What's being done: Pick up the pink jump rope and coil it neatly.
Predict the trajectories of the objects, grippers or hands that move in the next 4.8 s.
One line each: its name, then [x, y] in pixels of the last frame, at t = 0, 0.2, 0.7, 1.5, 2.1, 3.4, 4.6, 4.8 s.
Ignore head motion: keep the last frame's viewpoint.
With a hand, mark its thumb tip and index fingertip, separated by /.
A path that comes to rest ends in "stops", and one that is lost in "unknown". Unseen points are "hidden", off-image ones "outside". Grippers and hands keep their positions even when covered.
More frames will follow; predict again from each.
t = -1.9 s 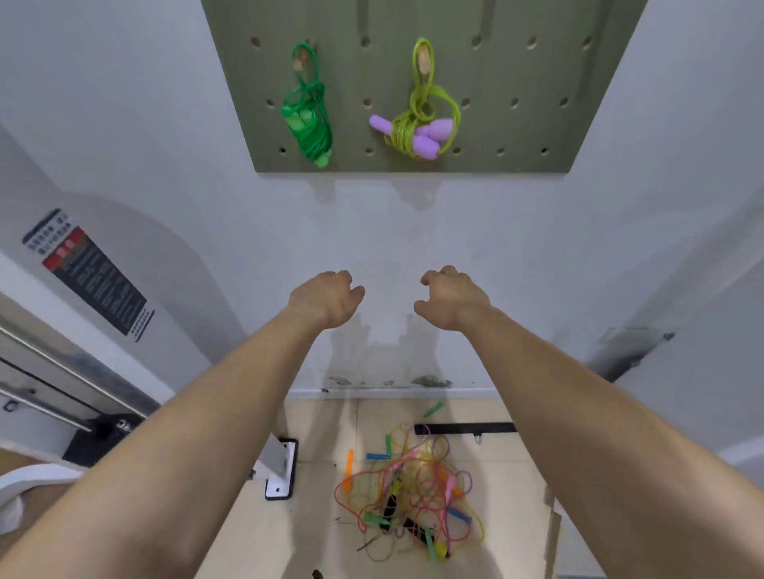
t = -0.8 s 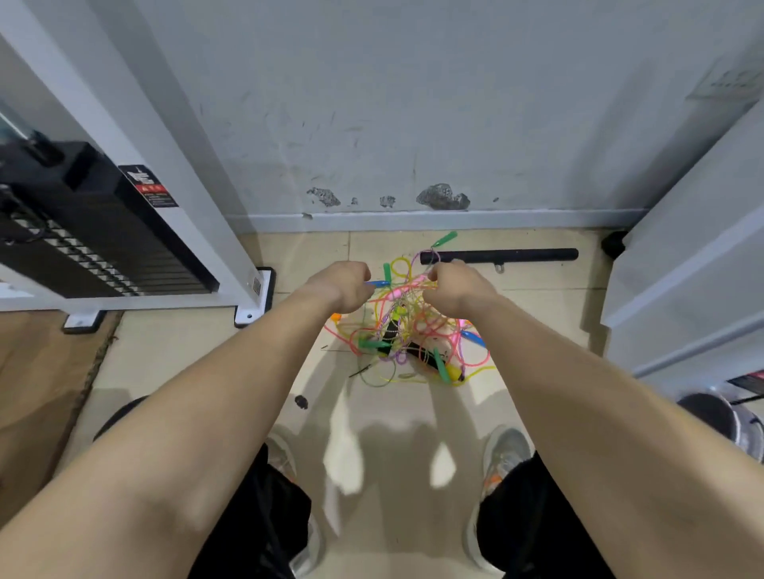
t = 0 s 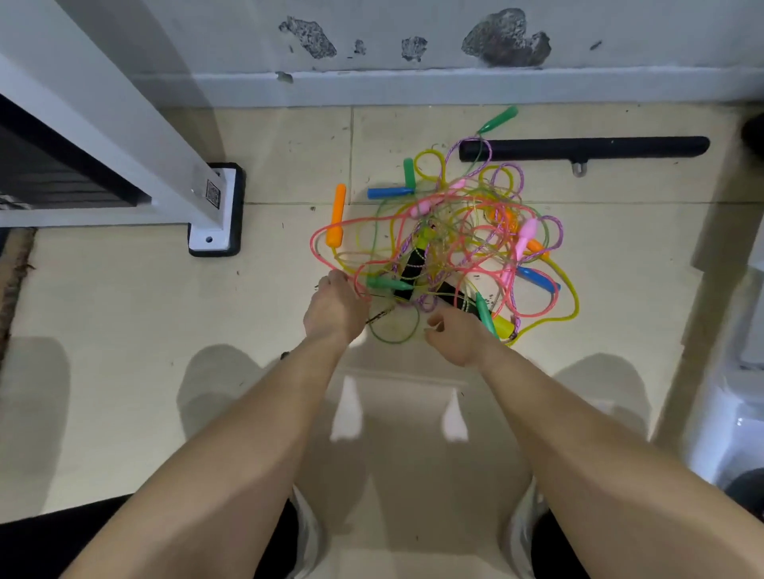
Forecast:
pink jump rope: [466, 242] [459, 250] [456, 245] [430, 215] [481, 157] [489, 105] [549, 108] [489, 149]
left hand: [361, 292]/[344, 282] [367, 284]/[363, 292] [439, 295]/[434, 323] unknown
right hand: [433, 334]/[440, 330] [416, 329]/[417, 326] [406, 330]/[426, 250] [391, 300]/[400, 315] outside [471, 275]/[489, 329] [649, 172]/[618, 220] [542, 244]/[480, 327]

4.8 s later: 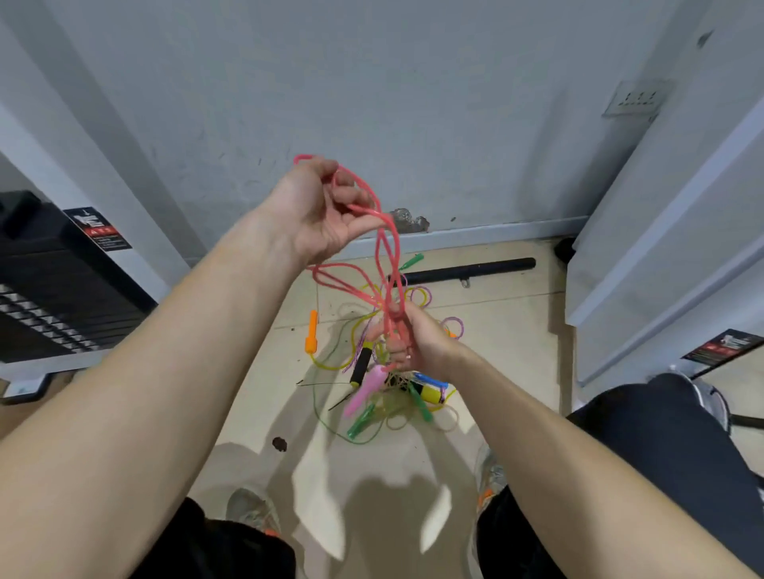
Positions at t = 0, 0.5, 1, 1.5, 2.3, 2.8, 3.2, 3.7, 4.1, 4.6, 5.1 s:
pink jump rope: [384, 277] [370, 270] [398, 234] [386, 257] [388, 291] [405, 278] [401, 276] [374, 295] [357, 276] [353, 277] [364, 288]
jump rope with blue handles: [420, 384] [420, 384] [420, 384] [420, 384] [362, 386] [323, 370] [332, 403] stops
left hand: [339, 166]/[337, 175] [324, 304]/[338, 332] [389, 337]/[404, 355] [347, 223]/[351, 250] [337, 228]/[347, 266] [346, 306]/[349, 325] [400, 314]/[398, 300] [386, 279]/[394, 290] [370, 249]/[383, 258] [359, 269]/[371, 278] [350, 272]/[361, 292]
right hand: [388, 305]/[373, 340] [376, 241]/[398, 263] [404, 173]/[418, 199] [430, 257]/[420, 293] [383, 262]/[391, 278] [416, 219]/[419, 238] [401, 217]/[403, 233] [417, 233]/[411, 262] [435, 258]/[422, 260] [363, 296]/[363, 297] [403, 240]/[404, 253]

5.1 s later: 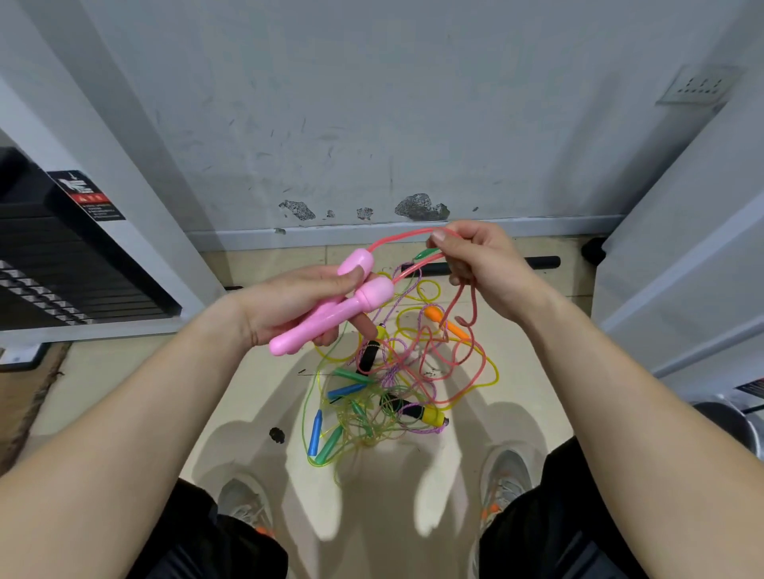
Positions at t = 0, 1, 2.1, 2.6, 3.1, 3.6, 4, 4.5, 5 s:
pink jump rope: [382, 286] [391, 316] [386, 339] [387, 352] [394, 355] [396, 362] [397, 362] [365, 323] [359, 328]
left hand: [368, 268]/[378, 291] [379, 279]/[398, 311] [403, 317]/[414, 324] [389, 351]/[411, 342] [400, 317]/[417, 339] [405, 338]/[423, 345] [402, 313]/[414, 333] [353, 272]/[364, 265] [367, 298]/[370, 279]
right hand: [430, 233]/[431, 249] [396, 302]/[405, 308] [388, 310]/[392, 304] [402, 286]/[418, 300] [402, 279]/[423, 289] [410, 307]/[416, 298] [396, 295]/[408, 296] [382, 296]/[375, 304] [368, 325]/[372, 335]

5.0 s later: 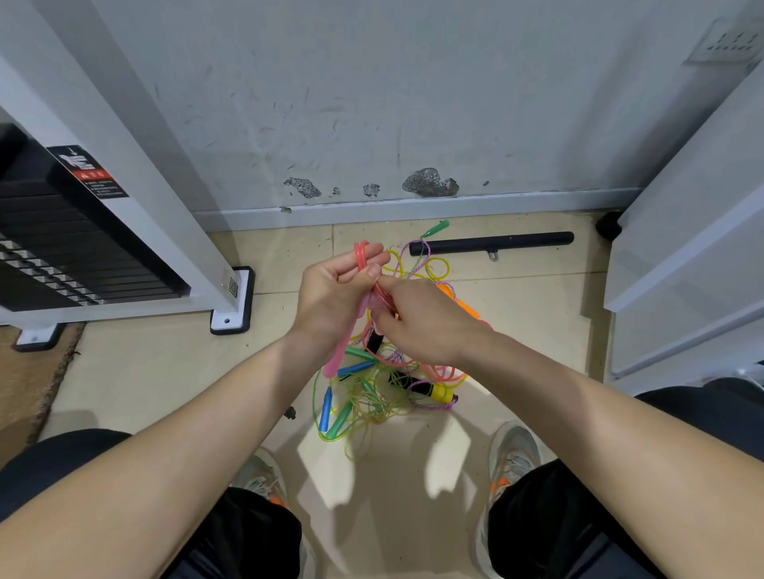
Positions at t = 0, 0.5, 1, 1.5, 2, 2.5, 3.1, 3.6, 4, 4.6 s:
pink jump rope: [368, 303] [373, 308] [368, 307] [367, 287] [381, 263] [372, 270] [356, 272] [366, 306] [365, 306] [372, 305]
left hand: [376, 273]/[378, 254] [366, 264]/[377, 246] [365, 279]/[373, 244] [353, 267]/[343, 228] [363, 248]/[343, 233] [339, 254]/[329, 240] [343, 272]/[350, 258] [364, 286]/[366, 274] [353, 268]/[345, 238] [371, 268]/[345, 228]
right hand: [376, 301]/[380, 310] [366, 298]/[376, 302] [383, 285]/[371, 305] [370, 283]/[347, 266] [356, 323]/[348, 299] [340, 339]/[345, 277] [370, 309]/[371, 317] [408, 281]/[421, 304] [374, 322]/[414, 310] [384, 284]/[394, 309]

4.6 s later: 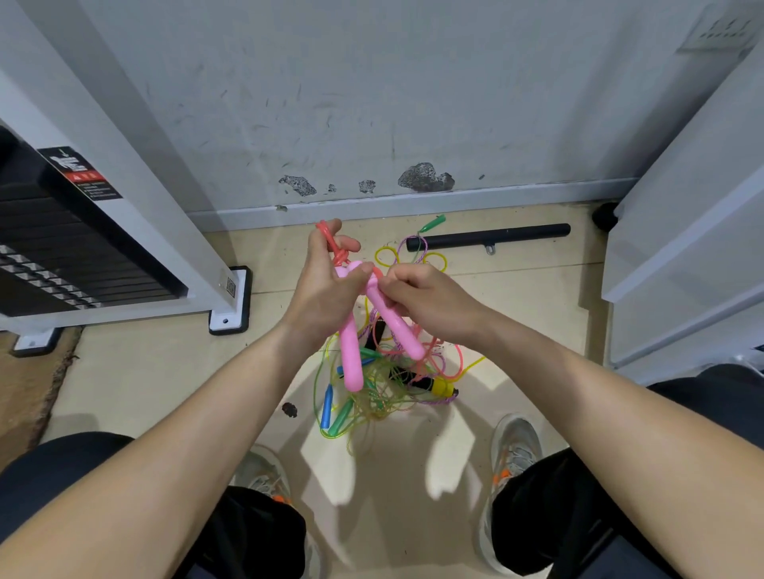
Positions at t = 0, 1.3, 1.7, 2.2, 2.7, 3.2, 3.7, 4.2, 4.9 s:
pink jump rope: [370, 301] [376, 309] [378, 307] [369, 262] [385, 261] [367, 252] [379, 323] [378, 272] [377, 262]
left hand: [368, 263]/[341, 224] [379, 309]/[375, 245] [388, 294]/[368, 240] [353, 245]/[326, 219] [363, 252]/[335, 255] [355, 245]/[360, 241] [386, 308]/[384, 257] [377, 255]/[347, 214] [357, 236]/[323, 243]
right hand: [381, 279]/[393, 304] [393, 309]/[401, 299] [388, 310]/[409, 305] [370, 284]/[354, 243] [381, 314]/[355, 266] [364, 290]/[386, 302] [402, 305]/[429, 317] [392, 267]/[388, 284] [370, 275]/[363, 281]

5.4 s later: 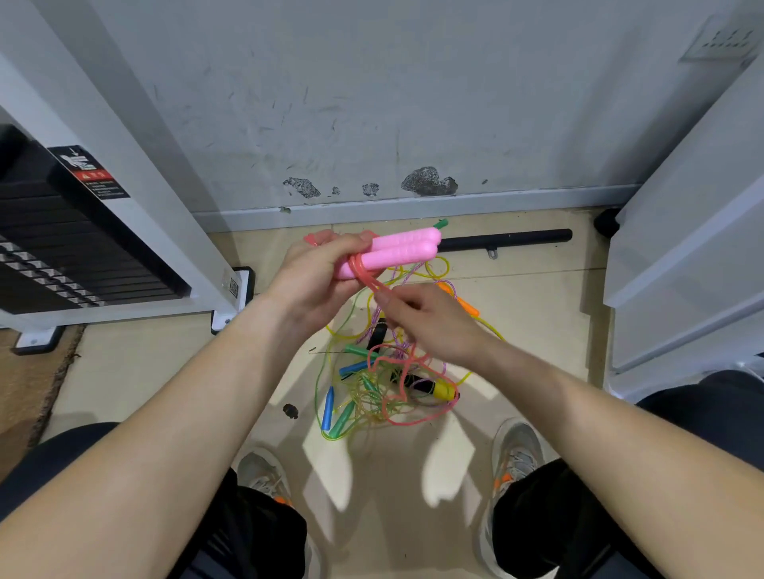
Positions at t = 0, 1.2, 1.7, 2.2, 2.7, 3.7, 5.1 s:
pink jump rope: [376, 257] [384, 259] [361, 247] [378, 305] [366, 253] [389, 278] [360, 241]
left hand: [373, 245]/[359, 240] [367, 243]/[320, 245] [350, 233]/[354, 236] [389, 290]/[358, 226] [367, 238]/[311, 203] [392, 263]/[353, 222] [346, 227]/[343, 235]
right hand: [373, 292]/[390, 324] [383, 289]/[368, 245] [371, 283]/[388, 301] [403, 285]/[414, 303] [379, 279]/[366, 244] [420, 293]/[422, 302] [393, 271]/[380, 294]

